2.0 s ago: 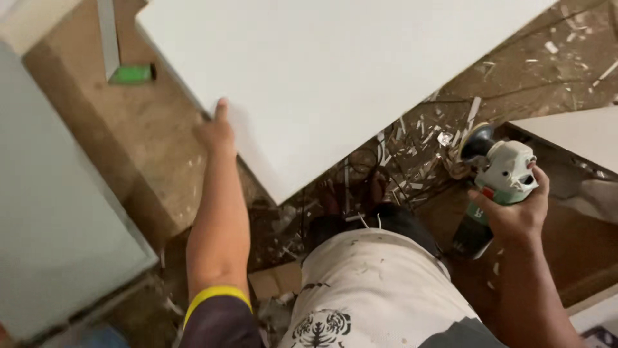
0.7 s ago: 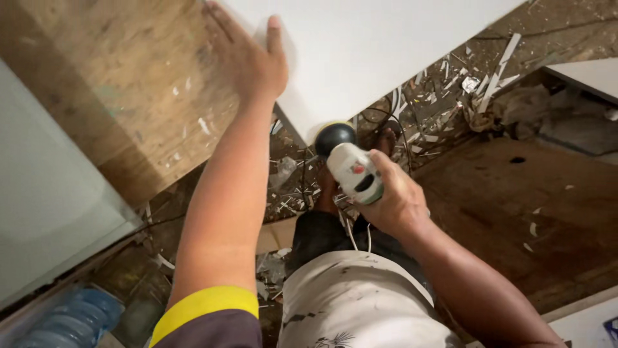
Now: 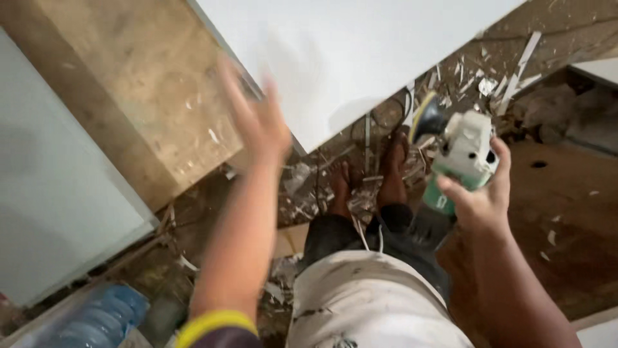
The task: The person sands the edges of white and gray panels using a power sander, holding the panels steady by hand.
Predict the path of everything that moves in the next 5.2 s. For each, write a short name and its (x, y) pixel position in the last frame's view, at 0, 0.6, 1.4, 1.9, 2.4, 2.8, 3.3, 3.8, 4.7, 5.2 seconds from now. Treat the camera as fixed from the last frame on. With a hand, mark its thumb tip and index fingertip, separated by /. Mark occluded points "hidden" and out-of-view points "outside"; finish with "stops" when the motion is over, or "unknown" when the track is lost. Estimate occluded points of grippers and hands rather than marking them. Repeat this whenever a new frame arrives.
green and gray power sander: (456, 166) (427, 169) (332, 188) (441, 114) (376, 152) (315, 194) (354, 172) (343, 183) (439, 121) (335, 180)
panel with white and gray faces: (338, 48) (338, 48) (355, 59) (346, 63) (353, 77) (351, 79) (353, 81) (358, 81) (345, 80) (348, 58)
left hand: (268, 71)/(219, 54) (416, 256)/(393, 204) (273, 35)/(227, 21) (266, 41)/(210, 34) (274, 40)/(221, 34) (273, 42)/(229, 34) (272, 47)/(244, 36) (273, 54)/(257, 41) (272, 41)/(217, 33) (270, 38)/(210, 30)
right hand: (445, 183)/(487, 140) (443, 168)/(455, 150) (343, 214)/(344, 174) (429, 144)/(463, 107) (370, 183)/(389, 145) (328, 223)/(327, 179) (356, 204)/(368, 163) (350, 221)/(351, 181) (427, 143)/(459, 107) (347, 211)/(342, 173)

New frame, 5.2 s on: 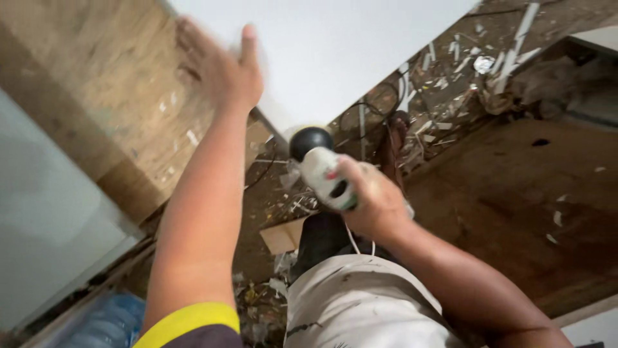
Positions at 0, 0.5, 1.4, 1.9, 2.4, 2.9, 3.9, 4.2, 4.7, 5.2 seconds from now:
green and gray power sander: (328, 177) (536, 36) (487, 61) outside (427, 107) outside outside outside (462, 83) outside
panel with white and gray faces: (333, 43) outside outside outside outside outside outside outside outside outside
left hand: (246, 28)/(180, 22) (245, 32)/(173, 28) outside outside outside outside outside outside outside outside
right hand: (343, 209)/(335, 170) (509, 73)/(573, 8) (490, 109)/(501, 49) (599, 1)/outside (426, 141)/(447, 84) (590, 23)/outside outside outside (466, 120)/(487, 57) outside

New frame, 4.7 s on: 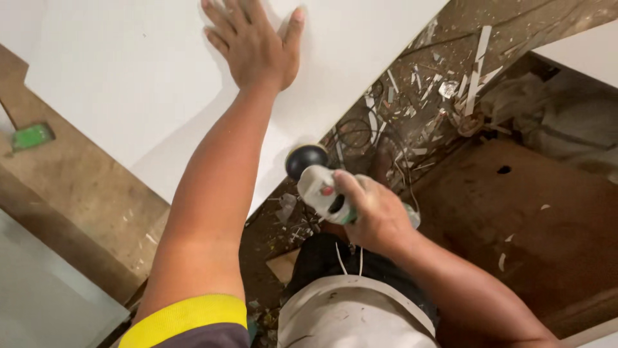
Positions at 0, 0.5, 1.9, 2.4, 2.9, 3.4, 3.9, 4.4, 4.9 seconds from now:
green and gray power sander: (326, 193) (449, 76) outside (392, 130) outside outside outside outside (433, 97)
panel with white and gray faces: (212, 58) outside (239, 55) (252, 2) outside outside outside outside (241, 64)
left hand: (298, 10)/outside (296, 24)/outside (299, 21)/outside (299, 15)/outside (298, 22)/outside (295, 22)/outside (295, 23)/outside (295, 31)/outside (295, 32)/outside
right hand: (342, 218)/(336, 177) (444, 120)/(480, 50) (523, 40)/outside (405, 158)/(408, 108) (562, 8)/outside (537, 47)/outside outside outside (423, 133)/(462, 74)

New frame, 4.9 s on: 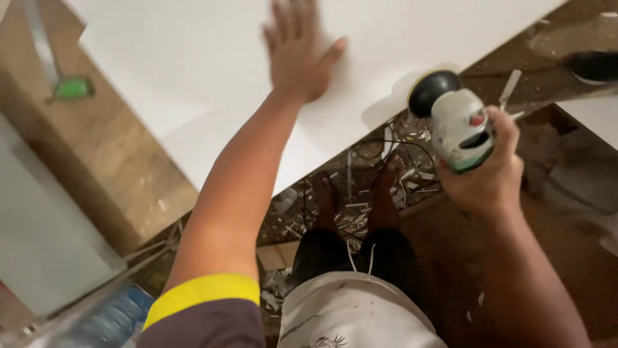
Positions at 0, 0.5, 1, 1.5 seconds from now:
green and gray power sander: (459, 129) (329, 206) (260, 245) (301, 253)
panel with white and gray faces: (285, 58) (285, 108) (269, 121) (256, 127)
left hand: (343, 39)/outside (274, 113)/(269, 78) (233, 146)/(232, 117) (233, 198)/(216, 168)
right hand: (441, 160)/(491, 115) (328, 234)/(344, 195) (271, 268)/(265, 234) (304, 277)/(307, 244)

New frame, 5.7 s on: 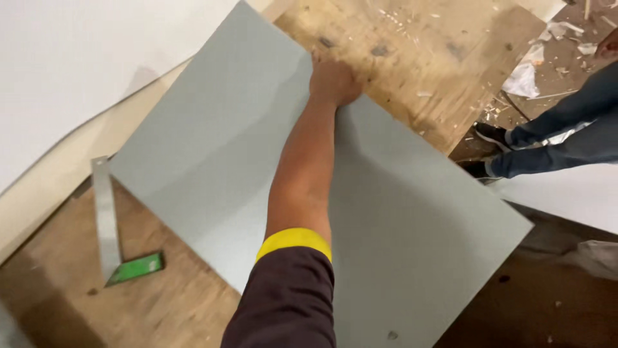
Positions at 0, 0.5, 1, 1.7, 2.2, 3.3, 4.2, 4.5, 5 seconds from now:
green and gray power sander: hidden outside outside outside outside (506, 293) (491, 323) outside outside
panel with white and gray faces: (323, 198) (286, 186) (341, 269) (342, 279) hidden (319, 214) (342, 272) (367, 276) (377, 266)
left hand: (359, 76)/(346, 90) (333, 192)/(321, 160) outside/(353, 300) (335, 298)/(302, 275) unknown

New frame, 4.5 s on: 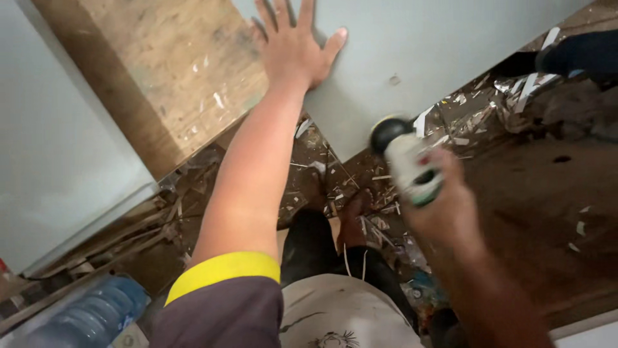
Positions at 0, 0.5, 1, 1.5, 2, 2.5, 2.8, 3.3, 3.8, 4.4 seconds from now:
green and gray power sander: (411, 166) (381, 189) (430, 154) (566, 94) outside outside outside outside outside outside
panel with white and gray faces: (396, 53) (414, 29) outside outside outside outside outside outside outside outside
left hand: (343, 29)/outside (347, 28)/outside (340, 42)/outside (338, 49)/outside (473, 65)/(410, 36) outside (470, 49)/(450, 12) (336, 101)/(298, 126) (321, 114)/(296, 144) (294, 106)/(323, 136)
right hand: (405, 202)/(429, 155) (376, 220)/(400, 174) (409, 180)/(461, 144) (521, 118)/(602, 76) outside outside outside outside outside outside

